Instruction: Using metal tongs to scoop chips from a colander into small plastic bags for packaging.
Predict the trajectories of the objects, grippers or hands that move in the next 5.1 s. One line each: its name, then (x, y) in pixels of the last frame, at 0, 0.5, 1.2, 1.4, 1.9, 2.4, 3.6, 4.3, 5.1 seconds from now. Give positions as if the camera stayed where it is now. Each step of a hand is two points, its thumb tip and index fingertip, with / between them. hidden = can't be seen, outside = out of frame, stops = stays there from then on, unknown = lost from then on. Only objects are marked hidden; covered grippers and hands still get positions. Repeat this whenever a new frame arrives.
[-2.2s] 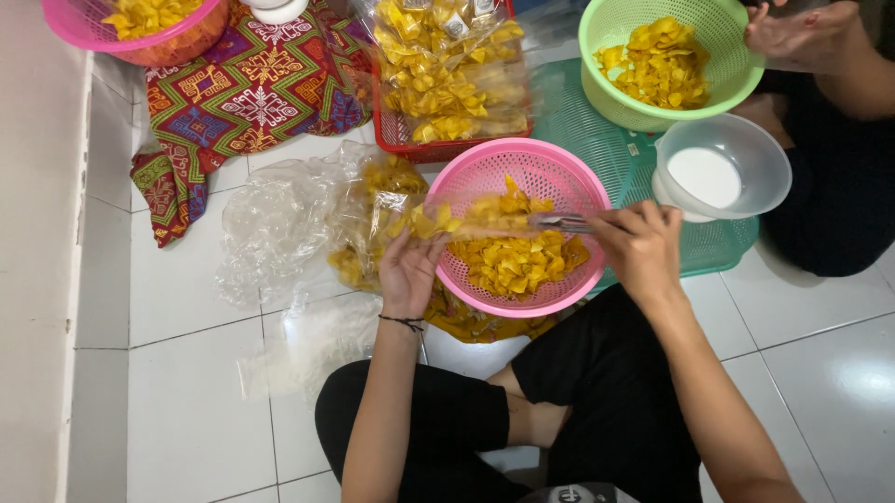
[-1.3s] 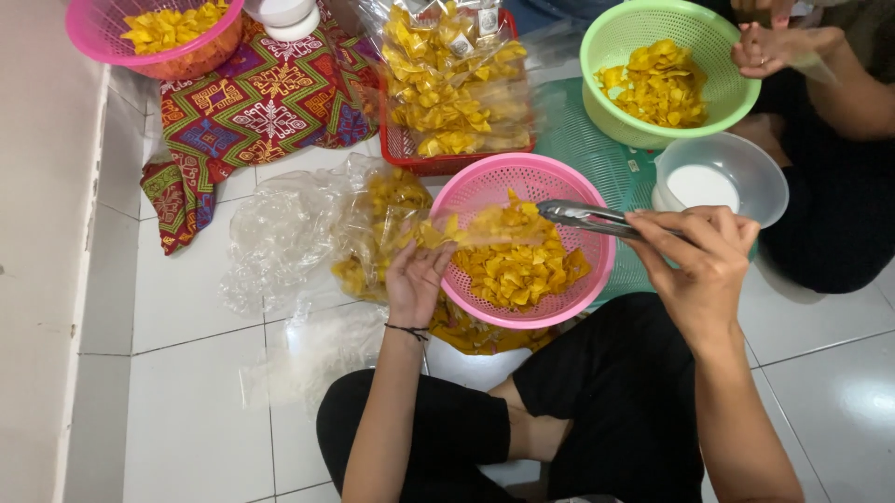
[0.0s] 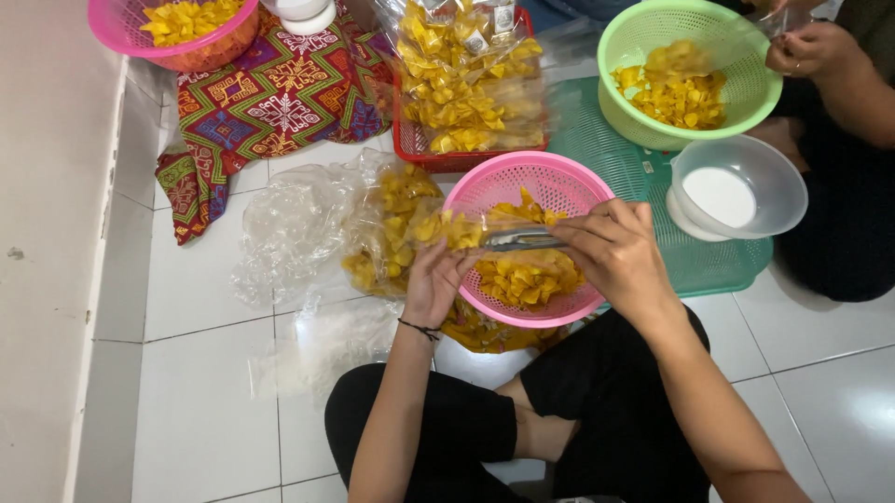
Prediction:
metal tongs: (533, 239) (537, 224) (620, 221) (533, 244) (508, 246) (609, 237) (553, 226) (626, 217) (581, 246)
small clear plastic bag of chips: (478, 232) (475, 228) (470, 213) (468, 213) (466, 214) (470, 212) (487, 232) (475, 216) (480, 221)
left hand: (443, 242)/(444, 234) (426, 225)/(435, 241) (413, 229)/(405, 207) (413, 227)/(404, 208) (410, 228)/(403, 211) (411, 229)/(403, 210) (434, 235)/(423, 210) (419, 232)/(408, 208) (427, 234)/(414, 209)
right hand: (560, 241)/(553, 233) (565, 234)/(562, 218) (628, 247)/(642, 212) (547, 260)/(550, 245) (520, 261)/(516, 243) (614, 259)/(619, 241) (594, 224)/(578, 221) (630, 242)/(649, 208) (592, 271)/(605, 238)

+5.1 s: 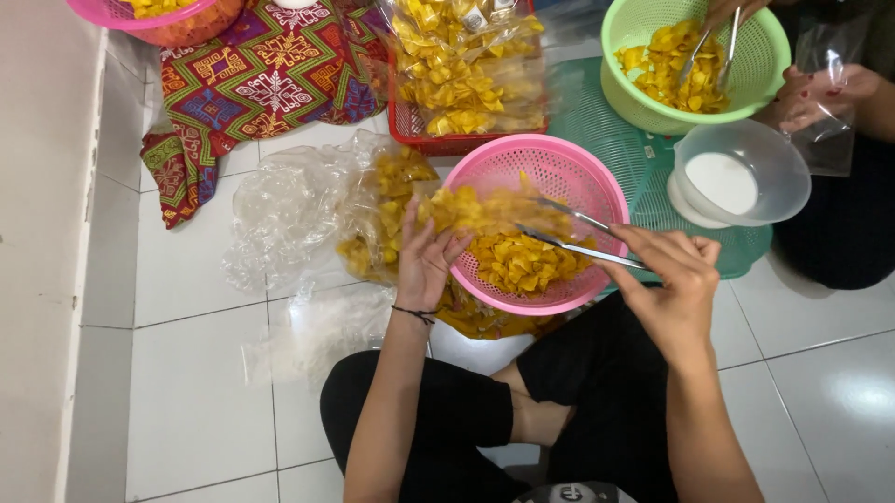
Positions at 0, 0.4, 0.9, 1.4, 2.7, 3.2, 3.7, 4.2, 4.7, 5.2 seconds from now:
metal tongs: (587, 236) (605, 228) (509, 258) (512, 248) (569, 250) (571, 249) (666, 220) (640, 217) (591, 208) (561, 205)
small clear plastic bag of chips: (482, 211) (470, 203) (465, 202) (464, 202) (468, 204) (468, 204) (469, 203) (480, 205) stops
right hand: (598, 262)/(612, 228) (596, 256)/(614, 229) (515, 277)/(515, 255) (523, 263)/(522, 248) (584, 265)/(580, 248) (587, 261)/(582, 248) (676, 245)/(696, 225) (690, 223)/(686, 220) (633, 212)/(625, 203) (599, 213)/(592, 204)

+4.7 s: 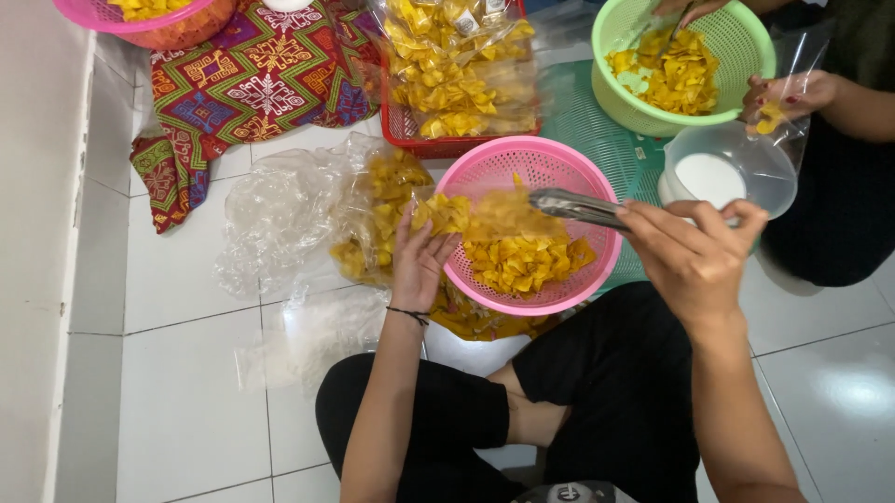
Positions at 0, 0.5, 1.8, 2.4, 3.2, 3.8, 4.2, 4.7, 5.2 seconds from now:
metal tongs: (587, 210) (559, 207) (561, 254) (644, 226) (554, 214) (567, 206) (680, 200) (532, 228) (542, 228)
small clear plastic bag of chips: (480, 215) (476, 215) (464, 208) (476, 208) (482, 222) (478, 211) (465, 197) (468, 205) (473, 205)
right hand: (629, 213)/(621, 204) (595, 215)/(589, 205) (590, 266)/(581, 255) (673, 252)/(694, 226) (585, 223)/(582, 209) (597, 212)/(596, 201) (671, 230)/(697, 199) (550, 233)/(542, 229) (568, 229)/(557, 228)

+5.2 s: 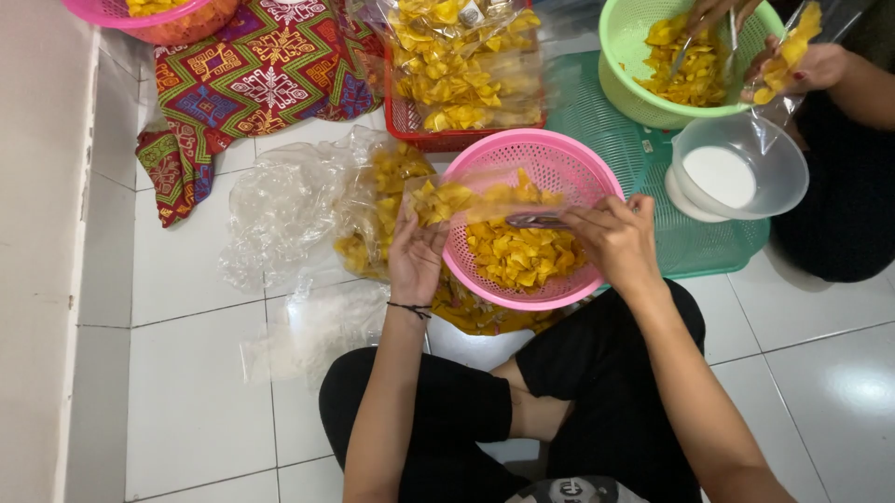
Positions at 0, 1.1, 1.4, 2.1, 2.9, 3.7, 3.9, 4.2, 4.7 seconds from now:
metal tongs: (545, 221) (596, 212) (565, 205) (610, 189) (531, 260) (555, 249) (588, 243) (682, 226) (632, 217)
small clear plastic bag of chips: (475, 198) (484, 209) (487, 211) (478, 201) (471, 201) (473, 201) (474, 200) (470, 196) (493, 209)
left hand: (414, 215)/(408, 195) (430, 221)/(415, 189) (431, 214)/(422, 187) (425, 220)/(419, 198) (415, 216)/(410, 203) (416, 217)/(412, 204) (416, 216)/(412, 202) (417, 218)/(410, 198) (438, 220)/(430, 193)
right hand: (571, 222)/(561, 220) (628, 235)/(631, 211) (593, 218)/(594, 203) (638, 225)/(649, 188) (551, 276)/(541, 255) (580, 264)/(575, 248) (615, 260)/(613, 246) (690, 255)/(719, 229) (662, 242)/(675, 218)

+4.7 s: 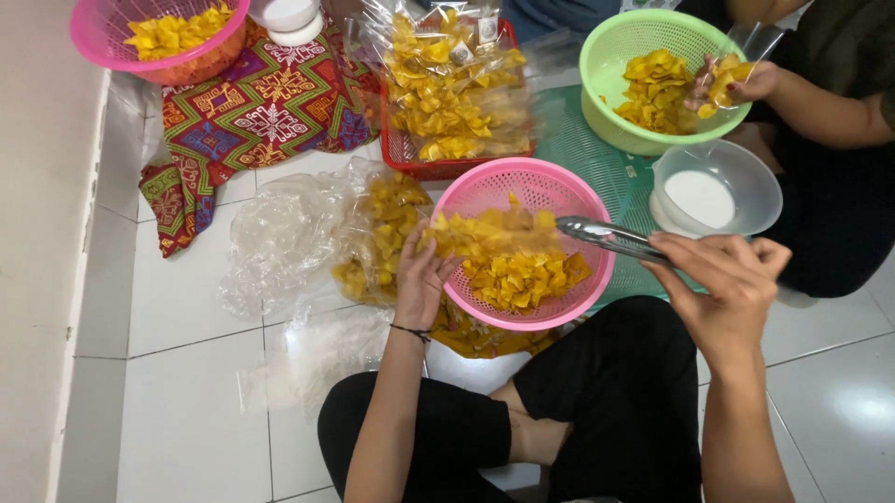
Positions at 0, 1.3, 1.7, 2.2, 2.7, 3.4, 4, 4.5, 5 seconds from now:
metal tongs: (615, 238) (551, 252) (501, 255) (552, 250) (638, 220) (550, 224) (564, 231) (542, 224) (606, 219)
small clear plastic bag of chips: (485, 233) (466, 226) (464, 227) (465, 225) (465, 222) (473, 235) stops
left hand: (432, 245)/(424, 219) (414, 240)/(406, 226) (412, 241)/(405, 228) (411, 241)/(406, 228) (412, 244)/(404, 224) (427, 245)/(421, 220) (426, 245)/(419, 221) stops
right hand: (645, 261)/(655, 238) (567, 265)/(571, 252) (516, 269)/(514, 251) (566, 268)/(566, 251) (656, 245)/(676, 218) (587, 240)/(581, 213) (600, 252)/(591, 222) (571, 233)/(563, 212) (628, 255)/(643, 209)

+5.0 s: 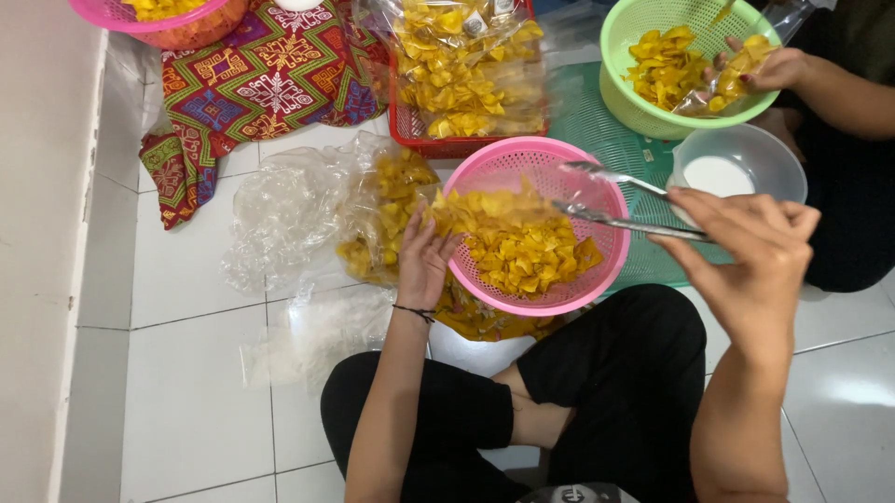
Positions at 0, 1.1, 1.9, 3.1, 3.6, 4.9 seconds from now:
metal tongs: (632, 203) (524, 265) (554, 260) (578, 253) (678, 237) (633, 207)
right hand: (652, 242)/(673, 194) (543, 274)/(533, 260) (573, 275)/(567, 260) (596, 274)/(597, 256) (686, 268)/(715, 243) (649, 236)/(662, 207)

